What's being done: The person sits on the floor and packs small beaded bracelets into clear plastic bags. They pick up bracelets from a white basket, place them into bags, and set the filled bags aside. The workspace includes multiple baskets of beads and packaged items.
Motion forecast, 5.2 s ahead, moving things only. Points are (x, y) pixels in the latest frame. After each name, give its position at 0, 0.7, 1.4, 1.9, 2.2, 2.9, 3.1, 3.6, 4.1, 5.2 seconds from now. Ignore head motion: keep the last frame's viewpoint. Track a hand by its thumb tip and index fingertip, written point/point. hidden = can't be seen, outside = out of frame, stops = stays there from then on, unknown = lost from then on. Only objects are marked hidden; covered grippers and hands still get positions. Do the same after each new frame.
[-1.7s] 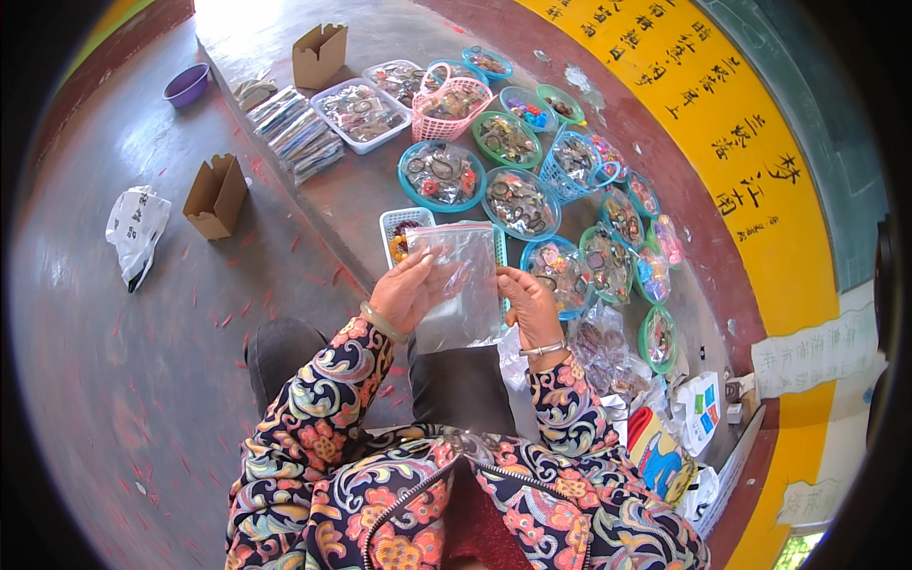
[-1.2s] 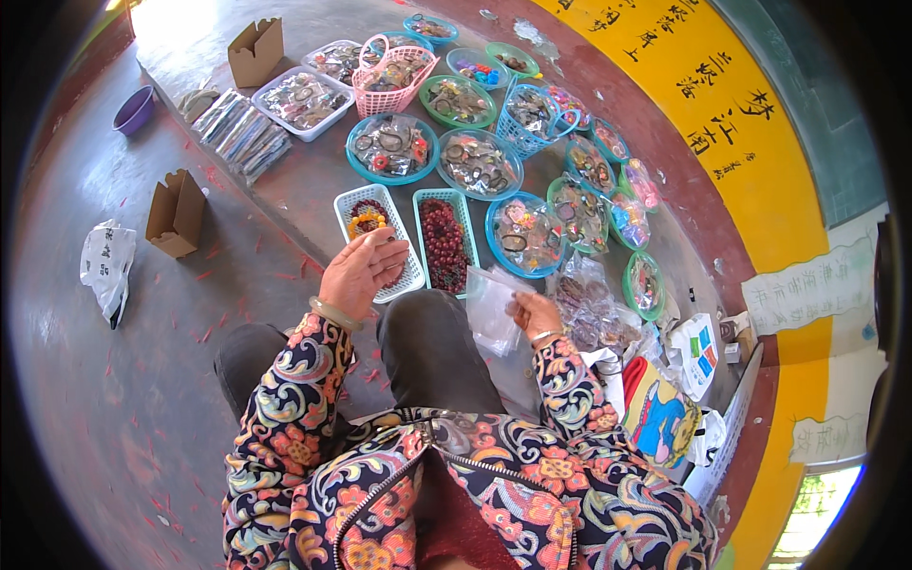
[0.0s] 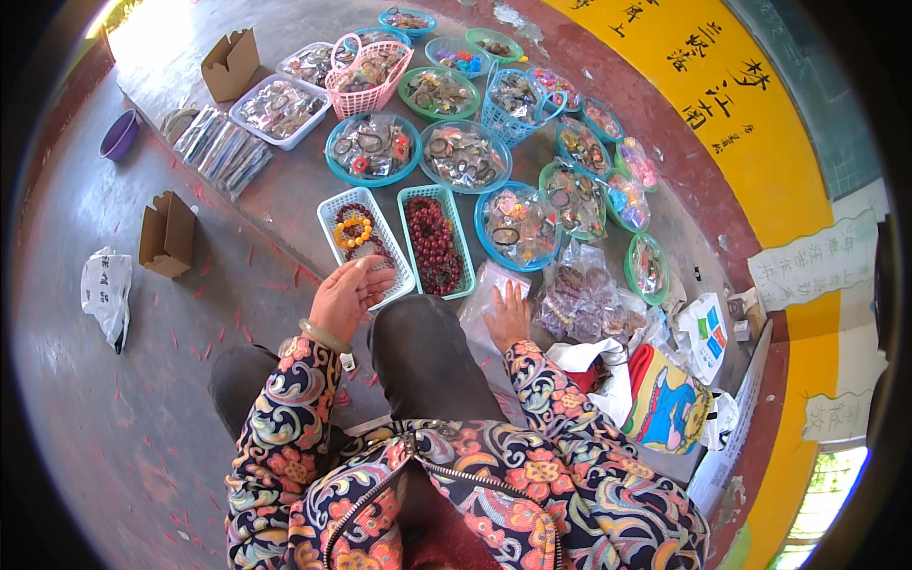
clear zip bag: hidden hidden (581, 271) (588, 273) (582, 268) (572, 272) (514, 246) (383, 267) (377, 268) (386, 245)
dark red bead bracelet: hidden hidden hidden hidden hidden (571, 271) (515, 255) (407, 264) (410, 256) (372, 263)
left hand: (358, 262)/(379, 259) (362, 277)/(381, 277) (364, 275)/(382, 275) (372, 275)/(389, 276) (373, 275)/(389, 277) (373, 272)/(389, 272) (376, 268)/(392, 267) (350, 257)/(370, 247) (336, 250)/(363, 249) (334, 255)/(346, 253)
right hand: (485, 315)/(497, 288) (468, 304)/(481, 278) (482, 300)/(490, 280) (576, 288)/(577, 288) (566, 288)/(570, 287) (595, 251)/(588, 257) (536, 225)/(528, 227) (429, 213)/(416, 229) (434, 209)/(431, 229) (386, 206)/(386, 214)

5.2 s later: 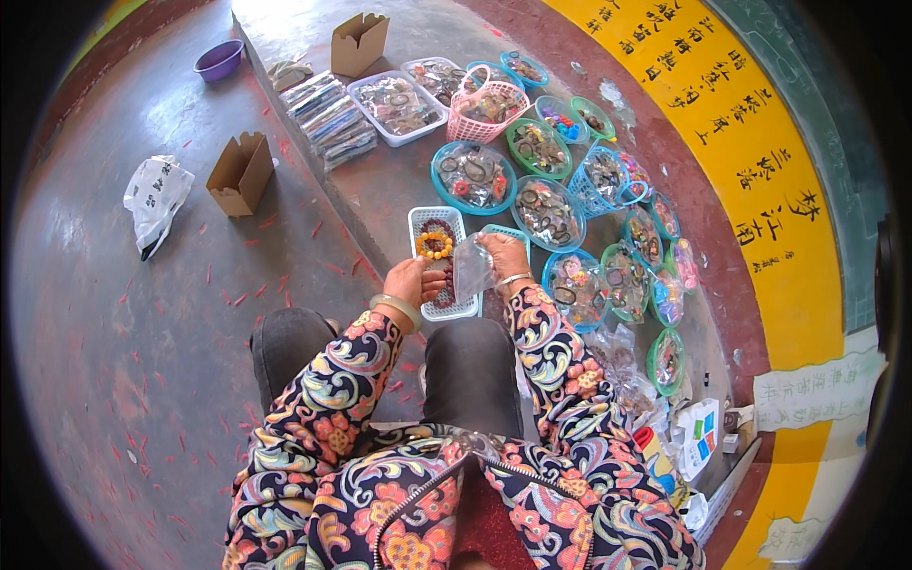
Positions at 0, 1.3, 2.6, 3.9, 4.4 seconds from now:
clear zip bag: (472, 266) (525, 305) (529, 348) hidden (526, 356)
dark red bead bracelet: (445, 286) (445, 286) (445, 286) (435, 242) (432, 241)
left hand: (424, 258)/(433, 261) (461, 272)/(465, 275) (432, 254)/(444, 262) (380, 236)/(398, 241) (411, 249)/(415, 273)
right hand: (481, 233)/(477, 239) (578, 316)/(575, 316) (537, 370)/(531, 369) (456, 244)/(447, 236) (610, 334)/(604, 332)

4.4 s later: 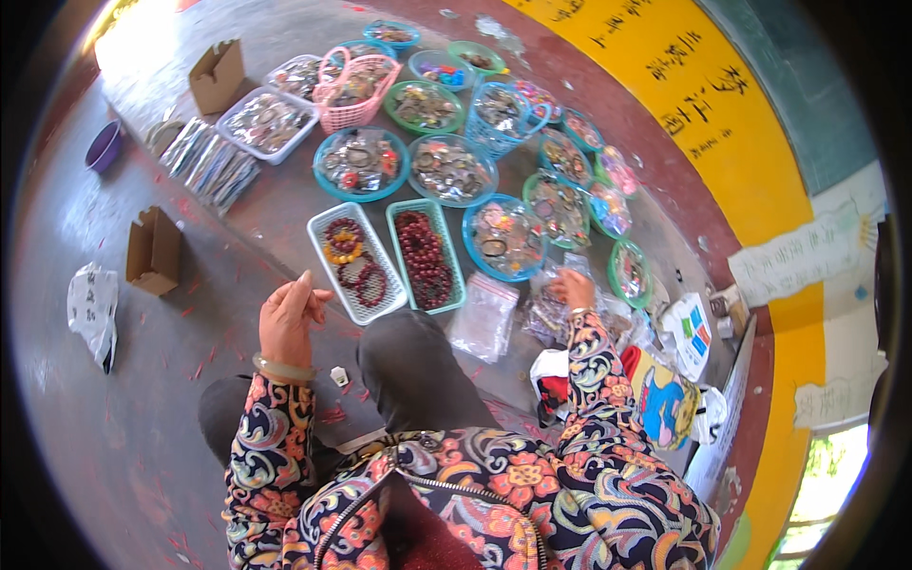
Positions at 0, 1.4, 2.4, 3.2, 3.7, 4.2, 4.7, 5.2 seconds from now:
clear zip bag: hidden (596, 287) (346, 284) (342, 274) (355, 297) (352, 275) (350, 274) (357, 278)
dark red bead bracelet: hidden (590, 295) (368, 274) (357, 297) hidden hidden hidden hidden
left hand: (303, 275)/(317, 297) (430, 358)/(446, 339) (430, 356)/(436, 339) (426, 343)/(425, 322) (353, 275)/(374, 271) (333, 270)/(354, 266) (325, 269)/(347, 264) (333, 272)/(355, 267)
right hand: (563, 272)/(557, 272) (599, 289)/(596, 288) (371, 248)/(373, 250) (383, 235)/(383, 233) (440, 232)/(426, 245) (462, 244)/(447, 254) (489, 247)/(483, 252) (465, 264)/(461, 268)

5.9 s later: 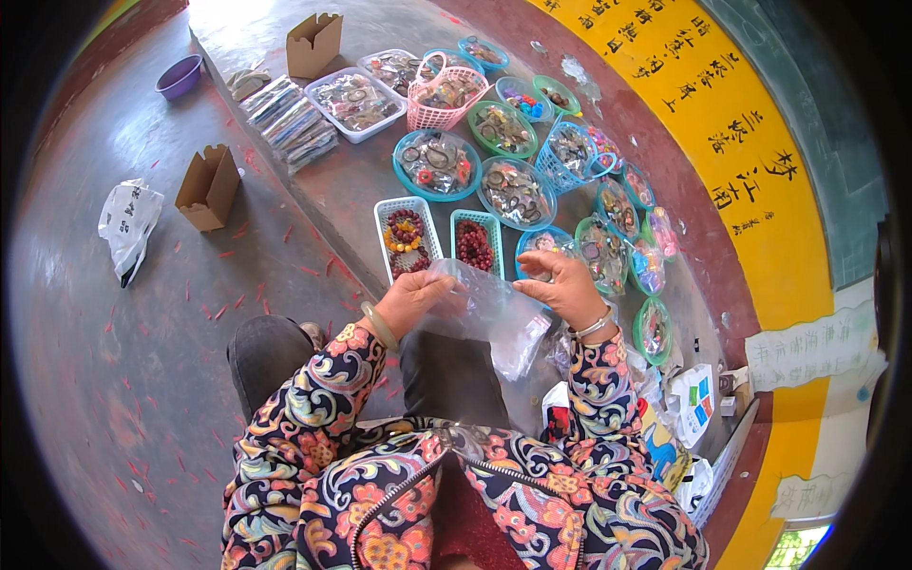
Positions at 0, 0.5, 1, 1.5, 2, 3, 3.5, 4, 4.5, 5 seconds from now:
clear zip bag: (477, 302) (507, 307) (517, 335) stops
clear zip bag: hidden hidden hidden hidden hidden (599, 327) (610, 332) (575, 330) (568, 333) (579, 329)
dark red bead bracelet: hidden hidden hidden hidden hidden (611, 326) (619, 335) (589, 334) (573, 344) hidden
left hand: (446, 278)/(461, 290) (437, 269)/(451, 277) (422, 269)/(433, 278) (428, 273)/(438, 284) (478, 339)/(481, 330) (484, 368)/(500, 354) (483, 366)/(500, 354) (479, 366)/(494, 356) stops
right hand: (521, 281)/(522, 259) (542, 293)/(539, 299) (532, 345)/(528, 349) (534, 344)/(532, 347) (598, 360)/(598, 361) (601, 346)/(602, 350) (615, 344)/(614, 344) (584, 348)/(584, 347) (585, 342)/(566, 346) (608, 345)/(600, 336)

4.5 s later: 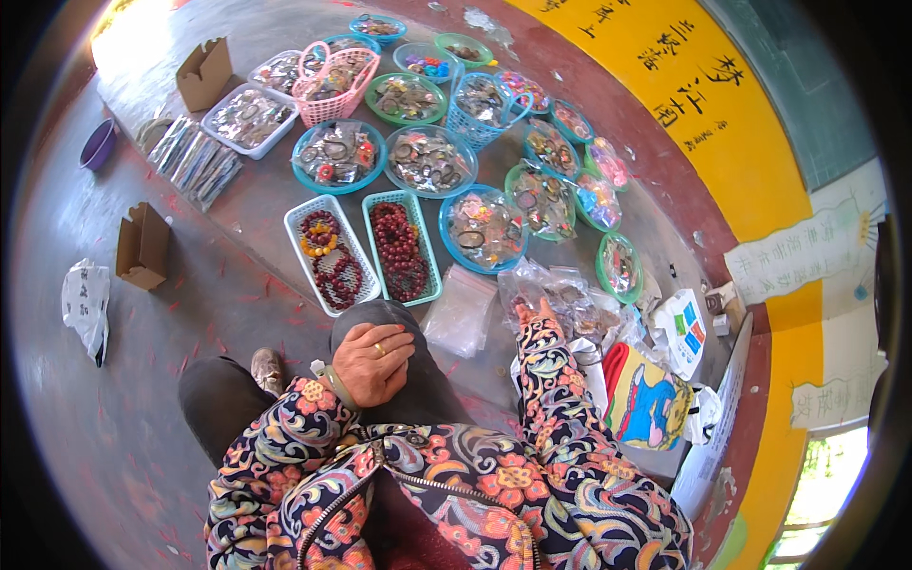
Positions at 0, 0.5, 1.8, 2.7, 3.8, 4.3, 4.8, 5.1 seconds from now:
clear zip bag: (524, 292) (531, 287) (470, 316) (468, 301) (460, 308) (456, 303) (457, 313) (457, 313)
dark red bead bracelet: (524, 306) hidden (525, 284) stops
right hand: (544, 297)/(526, 306) (567, 297)/(557, 289) (496, 321)/(489, 323) (474, 324)/(470, 321) (444, 326)/(457, 300) (432, 337)/(448, 293) (438, 325)/(453, 296) (516, 285)/(515, 287)

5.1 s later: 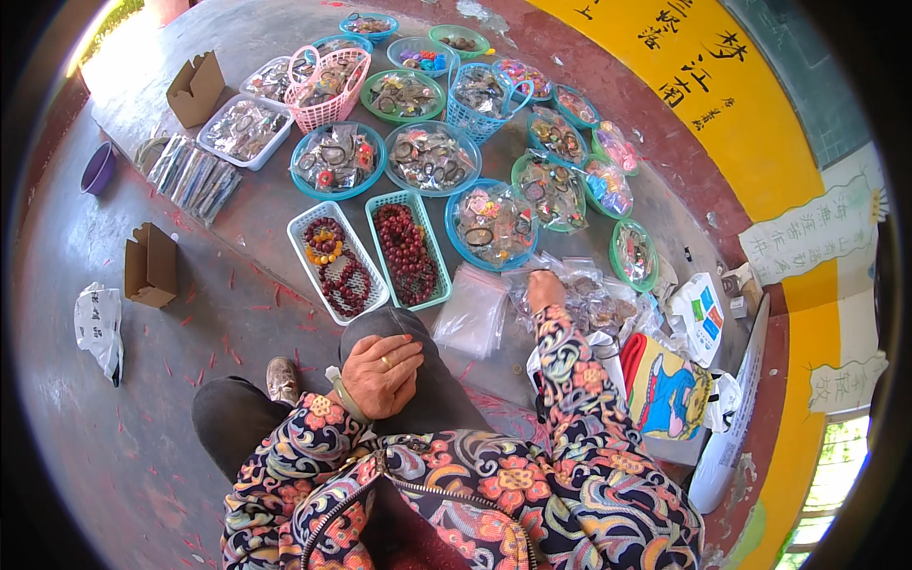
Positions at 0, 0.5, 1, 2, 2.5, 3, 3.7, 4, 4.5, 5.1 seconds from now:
dark red bead bracelet: (542, 281) (538, 264) (408, 258) (325, 274) hidden hidden hidden hidden hidden hidden
clear zip bag: hidden hidden hidden (550, 295) (550, 295) (560, 265) (368, 257) (340, 272) (327, 282) (300, 292)
dark red bead bracelet: hidden hidden hidden hidden hidden (562, 279) (385, 258) (349, 276) (338, 299) hidden
left hand: (408, 373)/(418, 359) (410, 371)/(421, 356) (411, 371)/(417, 359) (408, 373)/(417, 359) (405, 373)/(414, 360) (404, 372)/(413, 359) (413, 372)/(418, 357) (411, 371)/(415, 357) (414, 370)/(418, 356) (321, 288)/(306, 267)
right hand: (528, 279)/(527, 281) (553, 269)/(559, 269) (450, 238)/(450, 238) (589, 302)/(592, 293) (533, 319)/(541, 297) (581, 280)/(571, 274) (394, 232)/(392, 238) (356, 254)/(366, 254) (349, 247)/(361, 251) (342, 252)/(356, 258)

